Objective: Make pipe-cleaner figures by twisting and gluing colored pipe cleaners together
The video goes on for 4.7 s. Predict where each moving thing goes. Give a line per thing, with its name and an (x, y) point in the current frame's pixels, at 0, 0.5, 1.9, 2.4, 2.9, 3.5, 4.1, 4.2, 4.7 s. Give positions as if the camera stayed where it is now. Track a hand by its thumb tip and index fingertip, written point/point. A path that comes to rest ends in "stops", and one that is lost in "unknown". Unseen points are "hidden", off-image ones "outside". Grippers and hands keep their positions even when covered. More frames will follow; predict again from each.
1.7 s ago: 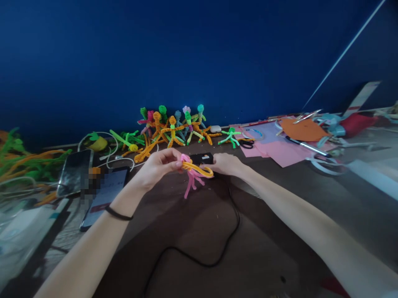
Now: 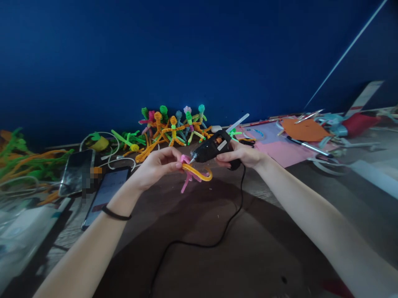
pink pipe-cleaner figure with orange wrap: (190, 171) (190, 170) (183, 168) (182, 170) (184, 181) (189, 182) (196, 172) (195, 172) (192, 176)
black corded hot glue gun: (217, 146) (216, 146) (215, 168) (215, 168) (215, 168) hidden hidden hidden hidden
left hand: (185, 165)/(181, 163) (185, 165)/(182, 163) (183, 161)/(181, 160) (183, 163)/(180, 163) (183, 174)/(182, 174) (187, 175)/(185, 175) (189, 168)/(189, 166) (190, 170)/(189, 166) (188, 172)/(186, 170)
right hand: (216, 158)/(222, 160) (215, 157)/(225, 162) (196, 155)/(204, 167) (194, 169)/(196, 175) (197, 175)/(198, 178) (194, 176)/(189, 174) (196, 166)/(192, 165) (195, 166)/(192, 165) (193, 169)/(195, 165)

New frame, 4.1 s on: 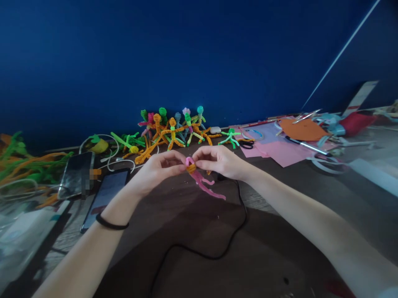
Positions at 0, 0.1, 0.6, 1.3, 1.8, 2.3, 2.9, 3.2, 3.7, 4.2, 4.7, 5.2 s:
pink pipe-cleaner figure with orange wrap: (195, 171) (195, 172) (192, 176) (192, 178) (193, 177) (191, 178) (183, 173) (180, 173) (185, 179) stops
black corded hot glue gun: hidden hidden hidden hidden hidden hidden (207, 161) (204, 148) (211, 142) (210, 152) stops
left hand: (188, 167)/(188, 165) (189, 169)/(189, 166) (187, 171)/(185, 169) (182, 169)/(185, 161) (191, 169)/(188, 167) (189, 168)/(185, 168) (179, 161)/(175, 162) (176, 162)/(171, 162) (180, 170)/(176, 169) stops
right hand: (195, 165)/(192, 164) (195, 165)/(192, 165) (192, 168)/(194, 164) (193, 167)/(193, 166) (191, 167)/(193, 167) (194, 163)/(194, 163) (206, 171)/(218, 172) (205, 152)/(208, 155) (216, 162)/(212, 158) (214, 168)/(217, 169) stops

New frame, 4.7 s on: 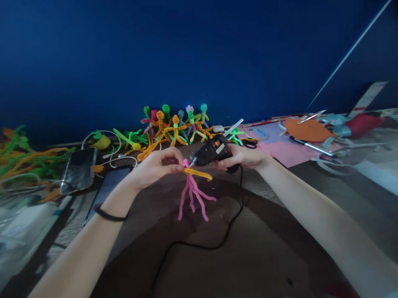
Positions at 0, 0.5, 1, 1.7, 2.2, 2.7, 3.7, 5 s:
pink pipe-cleaner figure with orange wrap: (190, 178) (190, 178) (190, 178) (189, 176) (190, 177) (189, 176) (194, 187) (196, 176)
black corded hot glue gun: (214, 150) (214, 150) (215, 150) (215, 144) (210, 160) (212, 164) stops
left hand: (187, 168)/(182, 167) (188, 168)/(183, 168) (187, 169)/(183, 168) (185, 166)/(182, 165) (187, 168)/(183, 167) (187, 164)/(183, 164) (192, 176)/(191, 176) (194, 163)/(190, 164)
right hand: (217, 167)/(221, 167) (218, 166)/(221, 167) (218, 167)/(222, 167) (215, 155)/(212, 157) (207, 163)/(221, 169) (198, 169)/(202, 172) (200, 171)/(194, 170) (200, 161)/(194, 163)

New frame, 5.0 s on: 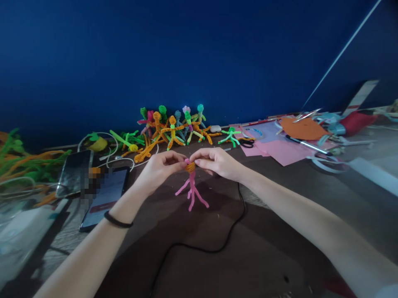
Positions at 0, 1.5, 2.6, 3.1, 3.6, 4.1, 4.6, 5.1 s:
pink pipe-cleaner figure with orange wrap: (192, 176) (191, 173) (187, 169) (185, 167) (187, 168) stops
black corded hot glue gun: (206, 164) (206, 164) (206, 164) (206, 157) (213, 137) (210, 146) stops
left hand: (189, 164)/(185, 165) (186, 160)/(185, 162) (185, 161)/(180, 163) (182, 159)/(176, 160) (183, 165)/(178, 163) stops
right hand: (196, 162)/(189, 164) (193, 162)/(194, 163) (205, 154)/(213, 160) (205, 164)/(215, 167) (219, 152)/(214, 151) (218, 153)/(217, 161) (216, 156)/(219, 162) (216, 156)/(219, 162)

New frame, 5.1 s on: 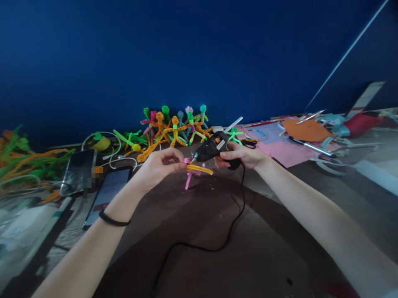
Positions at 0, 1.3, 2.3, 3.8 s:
pink pipe-cleaner figure with orange wrap: (192, 169) (192, 169) (192, 167) (201, 178)
black corded hot glue gun: (215, 147) (215, 146) (212, 162) (212, 162)
left hand: (189, 166)/(183, 164) (188, 165)/(183, 163) (188, 164)/(185, 163) (195, 173)/(189, 166)
right hand: (221, 156)/(224, 162) (214, 146)/(216, 159) (198, 164)/(202, 167) (200, 165)/(198, 167)

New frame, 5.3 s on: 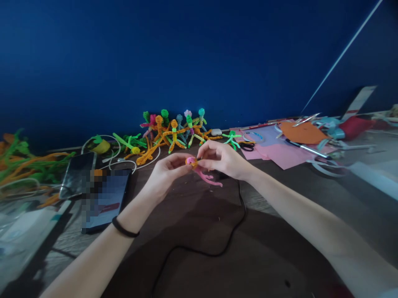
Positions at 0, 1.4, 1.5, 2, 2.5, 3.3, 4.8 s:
pink pipe-cleaner figure with orange wrap: (196, 167) (190, 174) (190, 174) (187, 173) (182, 169) (178, 168) (175, 167)
black corded hot glue gun: (209, 165) (209, 165) (209, 165) (209, 165) (209, 160) (212, 145) (213, 142)
left hand: (193, 166)/(193, 159) (197, 167)/(195, 162) (197, 167)/(196, 163) (190, 166)/(188, 162) (182, 163)/(183, 158) (176, 162)/(177, 156) (175, 158)/(176, 154)
right hand: (198, 164)/(200, 159) (197, 166)/(198, 167) (196, 166)/(197, 167) (206, 154)/(208, 160) (207, 165)/(217, 169) (213, 160)/(212, 163) (210, 152)/(209, 154)

